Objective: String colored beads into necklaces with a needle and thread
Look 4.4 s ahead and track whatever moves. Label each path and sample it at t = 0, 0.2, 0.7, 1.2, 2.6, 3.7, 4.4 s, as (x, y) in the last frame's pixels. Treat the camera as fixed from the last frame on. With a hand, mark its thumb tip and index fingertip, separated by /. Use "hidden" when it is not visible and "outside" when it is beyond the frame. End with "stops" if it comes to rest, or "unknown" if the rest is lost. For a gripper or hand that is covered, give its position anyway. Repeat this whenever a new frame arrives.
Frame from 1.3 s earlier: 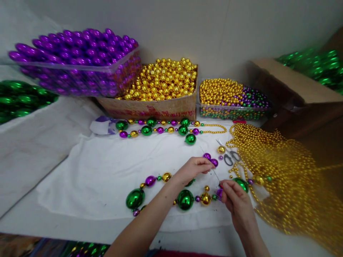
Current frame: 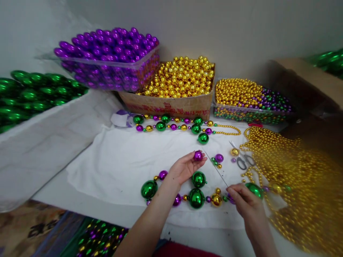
long beading needle: (216, 176) (213, 176) (211, 179) (209, 177) (194, 155) (233, 171) (219, 172)
medium purple bead: (198, 156) (193, 156) (191, 154) (193, 155) (202, 165) (226, 190) (226, 190)
small green bead: (213, 160) (213, 160) (213, 160) (213, 160) (213, 160) (213, 160) (201, 154)
left hand: (196, 154)/(200, 153) (191, 154)/(195, 154) (189, 153)/(192, 154) (191, 156)/(193, 152) (201, 156)/(207, 158) (212, 159)/(216, 159) (200, 155)/(203, 153)

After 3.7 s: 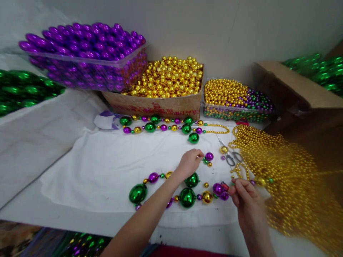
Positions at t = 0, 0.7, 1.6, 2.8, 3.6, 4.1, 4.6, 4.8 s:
long beading needle: (221, 168) (208, 170) (204, 172) (221, 160) (211, 165) (203, 173) stops
small green bead: (204, 159) (190, 154) (187, 155) (218, 187) stops
medium gold bead: (223, 150) (223, 150) (223, 150) (223, 150) (191, 151) (186, 156) stops
left hand: (202, 158)/(205, 159) (190, 155)/(192, 153) (187, 157)/(187, 152) (220, 158)/(221, 158) (189, 150)/(192, 150) (184, 154)/(187, 155) stops
right hand: (236, 181)/(235, 182) (222, 187)/(218, 185) (223, 191)/(219, 190) (232, 171)/(230, 171) (223, 183)/(220, 181) (220, 194)/(216, 189) stops

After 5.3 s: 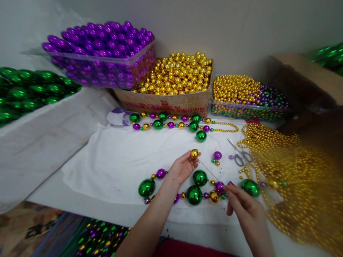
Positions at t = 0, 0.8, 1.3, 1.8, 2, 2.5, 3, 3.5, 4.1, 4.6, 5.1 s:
long beading needle: (211, 173) (205, 162) (209, 153) (234, 167) (234, 167) (215, 162) (208, 171) (209, 171) (207, 171) (201, 154) (213, 159)
medium gold bead: (194, 154) (203, 161) (212, 174) (228, 197) stops
small purple bead: (231, 157) (231, 157) (231, 157) (231, 157) (221, 155) (196, 149) (192, 153) (192, 152) (192, 152) (209, 163) (223, 184)
left hand: (191, 152)/(196, 152) (200, 158)/(206, 154) (212, 153)/(220, 152) (228, 159)/(232, 159) (238, 159)/(240, 161) (196, 151)/(196, 146) (191, 154)/(193, 150) (192, 154)/(194, 149) (192, 154)/(193, 149) (208, 159)/(208, 162) (217, 160)/(216, 162)
right hand: (227, 192)/(222, 187) (218, 183)/(215, 179) (217, 170)/(214, 165) (247, 182)/(244, 182) (248, 184)/(244, 181) (229, 188)/(226, 183) (228, 196)/(225, 191) (228, 196)/(224, 192) (227, 195)/(222, 192) (216, 178)/(216, 172) (227, 178)/(224, 179)

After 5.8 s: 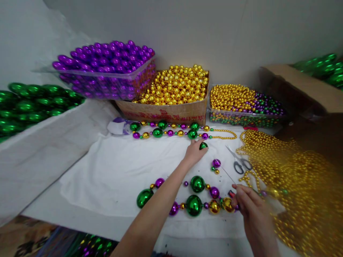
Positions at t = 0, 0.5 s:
long beading needle: (224, 170) (210, 172)
large green bead: (203, 146) (193, 163)
left hand: (208, 149)/(205, 142) (187, 160)/(190, 158)
right hand: (238, 190)/(233, 187) (230, 191)/(226, 190)

